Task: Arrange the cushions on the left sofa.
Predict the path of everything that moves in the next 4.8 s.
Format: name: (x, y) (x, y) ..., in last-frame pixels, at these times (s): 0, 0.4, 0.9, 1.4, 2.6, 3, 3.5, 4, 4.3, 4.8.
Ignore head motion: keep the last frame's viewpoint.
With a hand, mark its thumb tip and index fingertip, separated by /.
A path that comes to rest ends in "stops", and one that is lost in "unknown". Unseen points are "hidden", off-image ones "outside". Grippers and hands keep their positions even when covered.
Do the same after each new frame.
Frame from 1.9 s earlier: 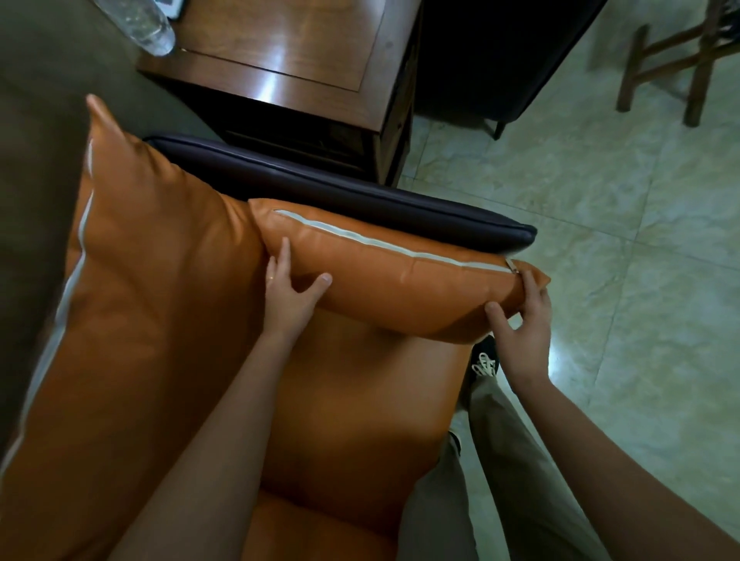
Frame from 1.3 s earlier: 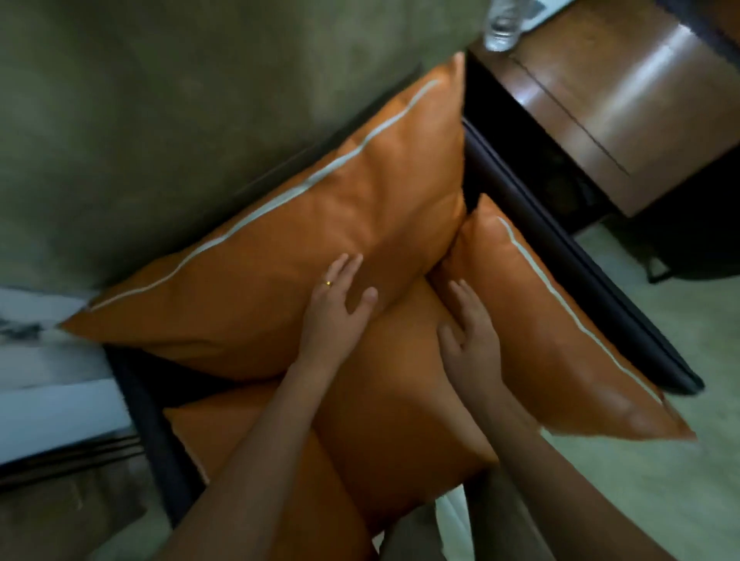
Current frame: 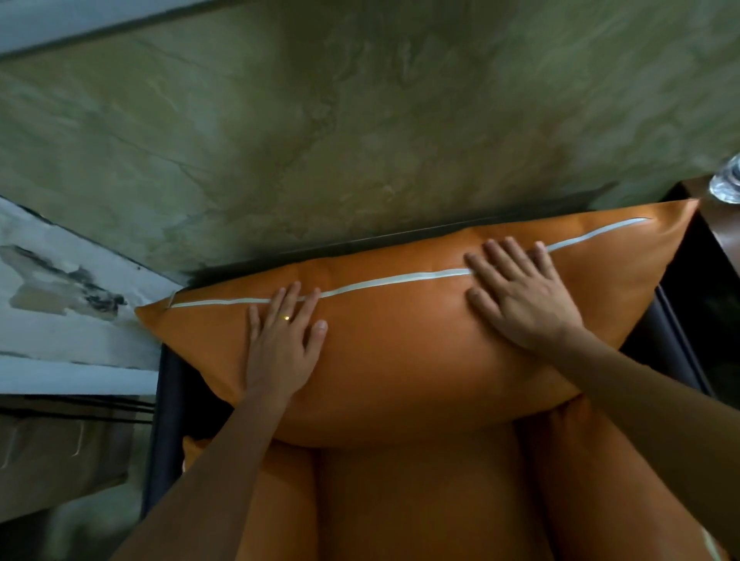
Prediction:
large orange cushion: (410, 330) (411, 327) (414, 337) (413, 334) (402, 348) (384, 327) (382, 341) (382, 341) (379, 348) (383, 353)
left hand: (319, 318)/(313, 289) (238, 305)/(229, 288) (397, 309)/(397, 277) (284, 327)/(272, 297) (324, 450)/(252, 419) (342, 361)/(269, 362) (347, 406)/(291, 424) (325, 386)/(303, 417) (373, 415)/(304, 417) (373, 414)/(306, 407)
right hand: (474, 289)/(472, 253) (564, 245)/(573, 218) (461, 307)/(464, 266) (528, 288)/(530, 251) (488, 421)/(554, 378) (441, 360)/(517, 340) (463, 401)/(520, 409) (480, 369)/(508, 388) (440, 409)/(512, 396) (442, 412)/(501, 388)

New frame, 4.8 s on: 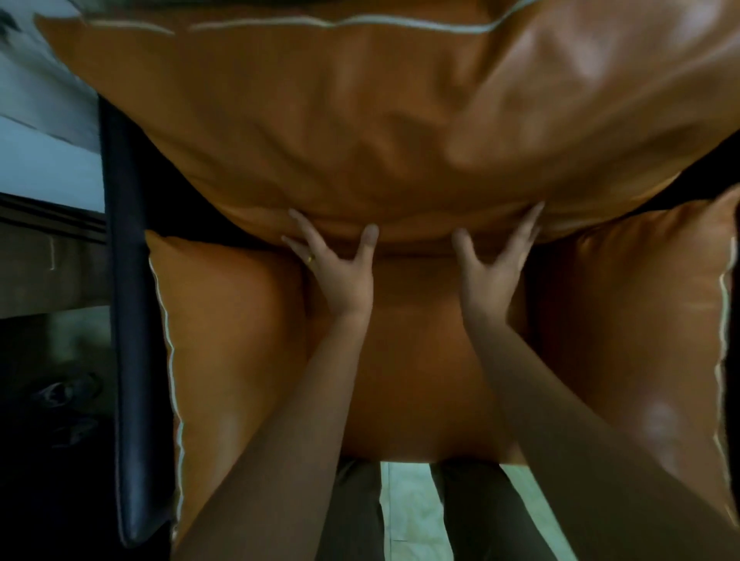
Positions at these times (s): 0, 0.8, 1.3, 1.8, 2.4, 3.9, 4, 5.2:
large orange cushion: (405, 121) (417, 111) (408, 122) stops
small orange cushion: (231, 364) (231, 364) (231, 364) (221, 388) (238, 381) (229, 335) (226, 338) (215, 369)
left hand: (376, 223)/(294, 210) (384, 228)/(336, 226) (341, 361)/(297, 336) (223, 488)/(156, 484) (178, 538)/(156, 528) (206, 441)/(152, 466) (206, 445)/(152, 466) (185, 531)/(155, 511)
right hand: (460, 227)/(538, 205) (454, 241)/(505, 217) (405, 341)/(413, 285) (180, 422)/(160, 387) (183, 364)/(167, 330) (202, 280)/(178, 241) (200, 281)/(176, 242) (206, 290)/(183, 250)

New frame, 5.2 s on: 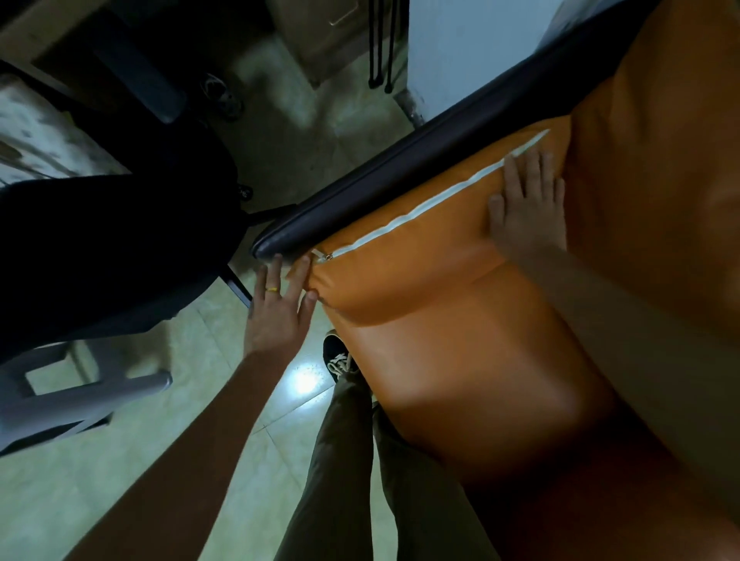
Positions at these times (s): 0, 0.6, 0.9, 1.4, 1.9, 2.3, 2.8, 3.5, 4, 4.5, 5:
small orange cushion: (613, 503) (613, 503) (613, 503) (613, 503) (613, 503) outside outside outside outside outside (609, 557)
small orange cushion: (434, 237) (432, 228) (436, 229) (417, 270) stops
left hand: (312, 291)/(302, 257) (399, 312)/(428, 284) (363, 344)/(390, 325) (507, 425)/(534, 419) outside outside outside outside outside outside outside
right hand: (497, 195)/(514, 158) (460, 266)/(466, 226) (502, 292)/(520, 264) (591, 457)/(630, 431) outside outside outside outside outside outside outside

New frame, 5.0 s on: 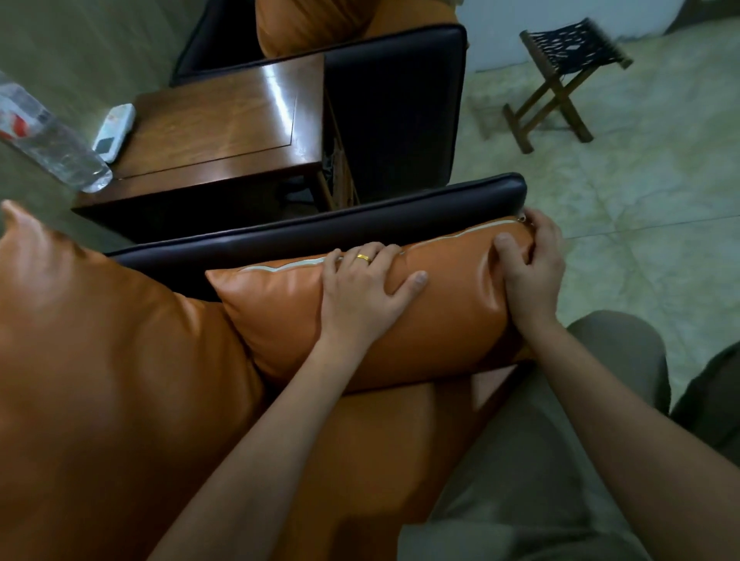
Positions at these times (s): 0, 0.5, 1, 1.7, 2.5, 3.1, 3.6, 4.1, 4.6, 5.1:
small orange cushion: (387, 310) (358, 319) (362, 319) (377, 323) (369, 303) stops
left hand: (418, 268)/(397, 250) (368, 282)/(349, 258) (373, 278)/(354, 256) (363, 297)/(320, 278) outside outside outside outside outside outside
right hand: (506, 236)/(526, 210) (471, 254)/(494, 223) (453, 266)/(486, 223) (483, 286)/(453, 246) outside/(651, 349) outside outside outside outside outside

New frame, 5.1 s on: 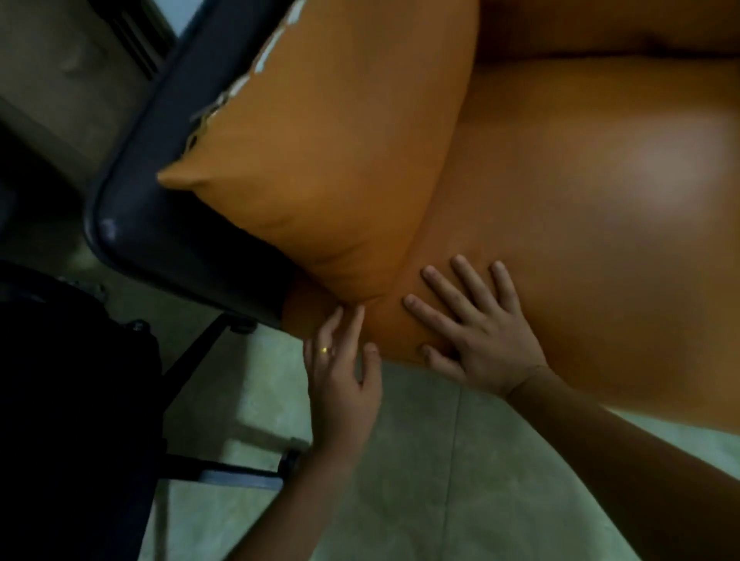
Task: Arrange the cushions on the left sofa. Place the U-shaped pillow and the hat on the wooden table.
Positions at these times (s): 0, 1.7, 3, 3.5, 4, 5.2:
left hand: (374, 339)/(361, 300) (539, 346)/(536, 291) (700, 390)/(723, 324) (717, 401)/(732, 330) (695, 443)/(706, 383) unknown
right hand: (425, 344)/(414, 291) (633, 359)/(667, 317) unknown

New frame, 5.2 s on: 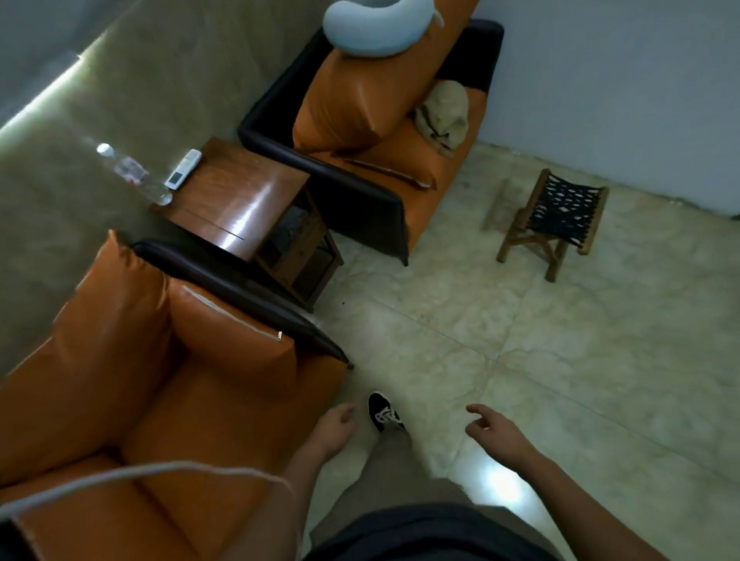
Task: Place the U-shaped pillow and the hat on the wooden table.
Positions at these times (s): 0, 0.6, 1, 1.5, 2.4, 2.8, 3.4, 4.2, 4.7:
light gray U-shaped pillow: (379, 25) (379, 25) (379, 25) (379, 25) (385, 29) (387, 27) (294, 103) (225, 203) (222, 203)
left hand: (356, 421)/(353, 407) (377, 296)/(376, 294) (393, 227)/(389, 227) (364, 129)/(362, 128) (375, 2)/(332, 9) (367, 3)/(326, 1) (260, 88)/(221, 93) (188, 198)/(161, 201) (186, 201)/(164, 208)
right hand: (468, 429)/(468, 411) (502, 271)/(500, 265) (486, 170)/(482, 169) (433, 96)/(431, 96) outside outside (290, 62)/(270, 33) (220, 174)/(211, 151) (215, 167)/(214, 154)

